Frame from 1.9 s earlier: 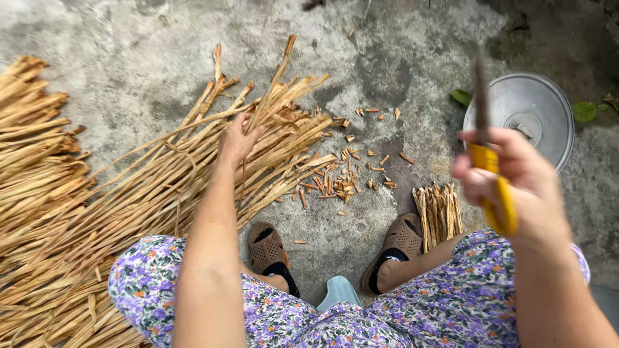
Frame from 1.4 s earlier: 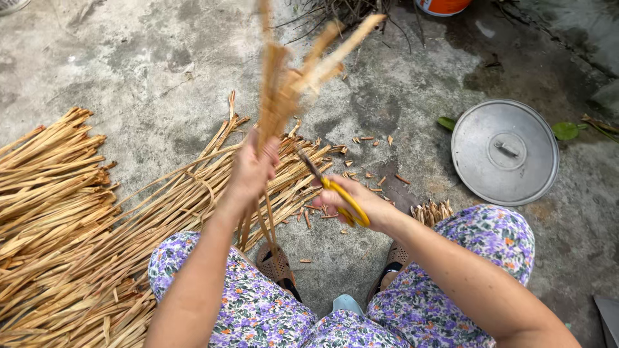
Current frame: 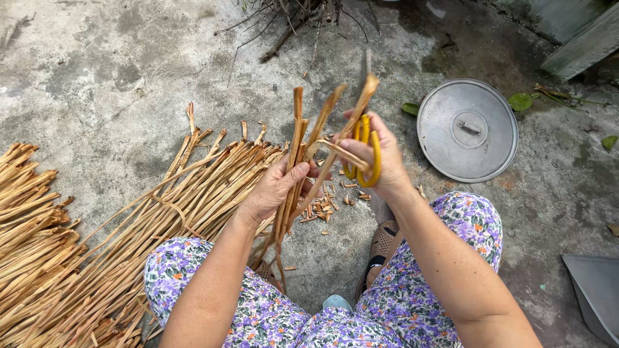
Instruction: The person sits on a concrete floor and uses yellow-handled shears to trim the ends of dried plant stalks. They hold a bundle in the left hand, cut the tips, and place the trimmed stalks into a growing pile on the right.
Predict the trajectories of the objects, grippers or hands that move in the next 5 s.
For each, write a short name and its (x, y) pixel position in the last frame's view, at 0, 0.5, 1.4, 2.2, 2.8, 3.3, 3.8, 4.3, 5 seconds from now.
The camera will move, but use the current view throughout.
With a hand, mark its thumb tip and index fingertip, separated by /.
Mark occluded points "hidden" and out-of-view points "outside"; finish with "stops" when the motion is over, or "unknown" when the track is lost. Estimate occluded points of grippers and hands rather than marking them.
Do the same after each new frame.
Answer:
yellow-handled shears: (366, 126) (379, 131) (366, 154) (358, 173) (363, 172) (363, 173) (368, 170) (355, 176) (357, 153)
bundle of dried stalks: (295, 174) (268, 162) (269, 168) (246, 173) (256, 177) (247, 175) (245, 177) (285, 181) (314, 181)
left hand: (308, 165)/(318, 163) (280, 148)/(283, 145) (286, 162)/(288, 160) (272, 175)/(273, 169) (273, 172)/(278, 167) (272, 176)/(273, 161) (267, 173)/(270, 163) (295, 175)/(307, 183) (330, 184)/(323, 154)
right hand: (342, 141)/(346, 119) (360, 144)/(364, 123) (353, 160)/(352, 154) (344, 186)/(346, 170) (343, 190)/(346, 161) (344, 194)/(350, 157) (351, 183)/(358, 165) (334, 192)/(340, 165) (330, 165)/(344, 138)

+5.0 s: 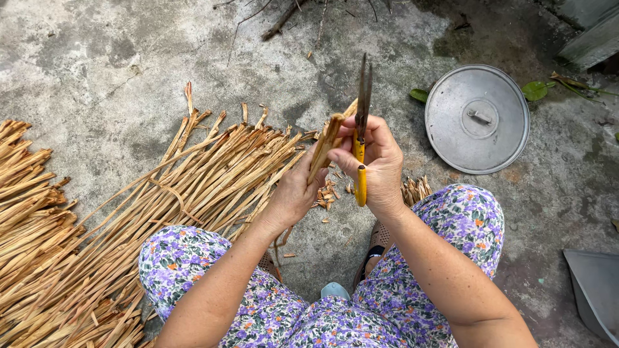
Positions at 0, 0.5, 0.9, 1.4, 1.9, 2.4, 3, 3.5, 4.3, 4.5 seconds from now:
yellow-handled shears: (361, 140) (360, 134) (335, 152) (320, 165) (341, 148) (341, 143) (360, 130) (341, 146) (316, 169) (316, 167)
bundle of dried stalks: (314, 169) (298, 165) (283, 158) (286, 159) (284, 156) (320, 167) (301, 172) (291, 162) (275, 152) (274, 152)
left hand: (331, 173)/(323, 141) (317, 168)/(318, 160) (300, 154)/(299, 149) (304, 153)/(303, 151) (299, 153)/(302, 148) (339, 173)/(324, 155) (308, 168)/(317, 159) (308, 157)/(306, 151) (291, 146)/(290, 142) (291, 145)/(289, 141)
right hand: (331, 152)/(347, 125) (336, 145)/(343, 123) (309, 172)/(328, 126) (298, 184)/(320, 138) (317, 159)/(326, 136) (319, 152)/(332, 129) (341, 143)/(342, 121) (316, 161)/(326, 131) (296, 181)/(306, 156) (298, 180)/(304, 158)

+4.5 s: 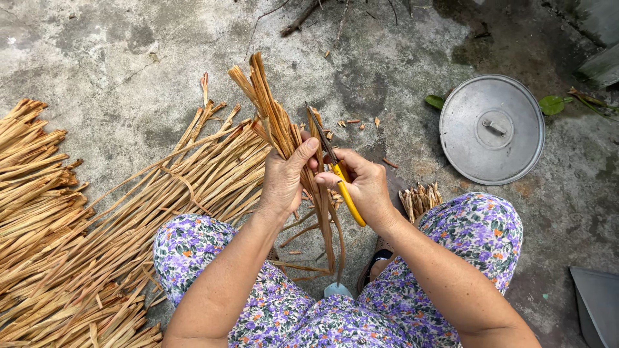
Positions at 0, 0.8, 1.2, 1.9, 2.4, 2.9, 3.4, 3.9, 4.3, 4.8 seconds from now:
yellow-handled shears: (336, 167) (366, 149) (366, 141) (359, 151) (385, 136) (374, 137) (340, 160) (337, 164) (338, 161) (347, 155)
bundle of dried stalks: (295, 150) (326, 169) (326, 172) (315, 172) (321, 181) (315, 168) (296, 158) (299, 160) (300, 159) (305, 164)
left hand: (312, 143)/(310, 140) (347, 167)/(338, 150) (335, 166)/(342, 156) (328, 167)/(336, 160) (341, 180)/(342, 172) (337, 161)/(337, 157) (307, 145)/(306, 140) (308, 145)/(311, 141) (307, 144)/(312, 140) (316, 150)/(321, 150)
right hand: (317, 179)/(324, 158) (339, 161)/(355, 136) (345, 154)/(351, 134) (338, 160)/(347, 140) (359, 147)/(368, 122) (348, 145)/(359, 125) (318, 181)/(338, 134) (316, 180)/(330, 144) (321, 170)/(326, 148) (330, 159)/(336, 142)

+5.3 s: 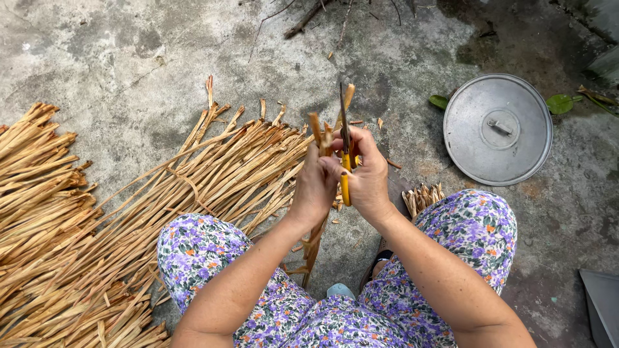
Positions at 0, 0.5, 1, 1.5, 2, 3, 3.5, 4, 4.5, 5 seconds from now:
yellow-handled shears: (345, 153) (367, 129) (354, 139) (327, 159) (343, 149) (364, 174) (378, 153) (325, 171) (364, 160) (344, 179)
bundle of dried stalks: (324, 164) (318, 167) (300, 160) (298, 159) (299, 160) (313, 187) (311, 187) (306, 206) (303, 182) (320, 165)
left hand: (338, 162)/(331, 147) (329, 157)/(335, 150) (315, 147)/(314, 143) (307, 143)/(305, 139) (310, 146)/(311, 142) (344, 189)/(338, 164) (341, 181)/(332, 162) (341, 182)/(337, 152) (319, 148)/(317, 136) (340, 153)/(315, 107)
right hand: (324, 162)/(338, 137) (348, 142)/(352, 122) (328, 154)/(338, 122) (307, 178)/(322, 141) (325, 153)/(329, 139) (362, 184)/(358, 150) (357, 167)/(358, 138) (325, 176)/(323, 154) (344, 166)/(346, 134) (317, 168)/(322, 146)

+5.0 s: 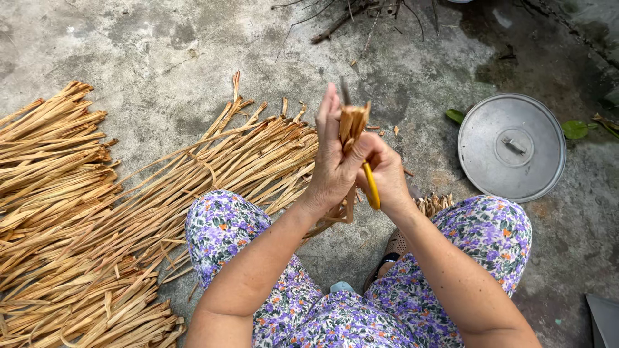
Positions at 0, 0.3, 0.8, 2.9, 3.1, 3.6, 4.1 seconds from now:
yellow-handled shears: (368, 172) (487, 146) hidden (592, 245) (551, 171) (404, 133) (402, 130)
bundle of dried stalks: (348, 155) (430, 136) outside hidden hidden hidden hidden
bundle of dried stalks: hidden hidden hidden (266, 148) (252, 136) (264, 128) (351, 145)
left hand: (372, 142)/(353, 99) (375, 178)/(377, 149) (332, 176)/(327, 148) (276, 157)/(266, 142) (260, 144)/(257, 133) (275, 136)/(276, 117) (342, 158)/(356, 155)
right hand: (343, 159)/(350, 140) (469, 116)/(488, 100) outside (575, 199)/(584, 185) (532, 183)/(539, 161) (394, 139)/(391, 122) (381, 120)/(383, 105)

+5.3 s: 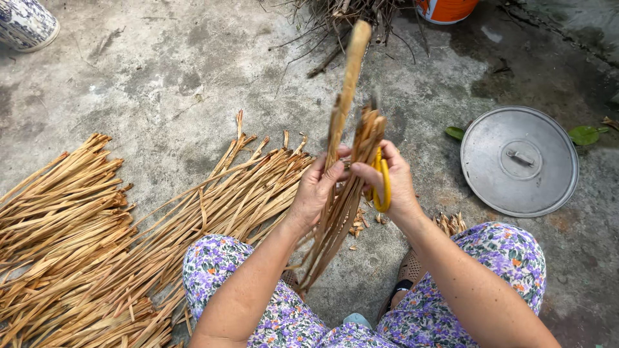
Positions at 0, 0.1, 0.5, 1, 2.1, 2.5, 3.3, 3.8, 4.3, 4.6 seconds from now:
yellow-handled shears: (379, 164) (393, 155) (427, 133) (457, 156) (440, 150) (393, 174) (393, 173) (391, 177) (385, 182) (382, 181)
bundle of dried stalks: (340, 179) (351, 175) (380, 164) (424, 169) (323, 192) (295, 178) stops
left hand: (340, 166)/(349, 155) (349, 173)/(359, 163) (393, 184)/(382, 172) (425, 175)/(437, 176) (336, 191)/(347, 190) (314, 178)/(316, 169) (316, 178)/(317, 169) (315, 180)/(316, 175) (317, 180)/(316, 175) (312, 174)/(319, 174)
right hand: (356, 165)/(364, 147) (368, 157)/(378, 139) (399, 147)/(417, 121) (431, 151)/(436, 131) (414, 167)/(418, 133) (378, 199)/(383, 158) (377, 187)/(378, 170) (374, 197)/(378, 162) (370, 199)/(373, 178) (367, 196)/(368, 178)

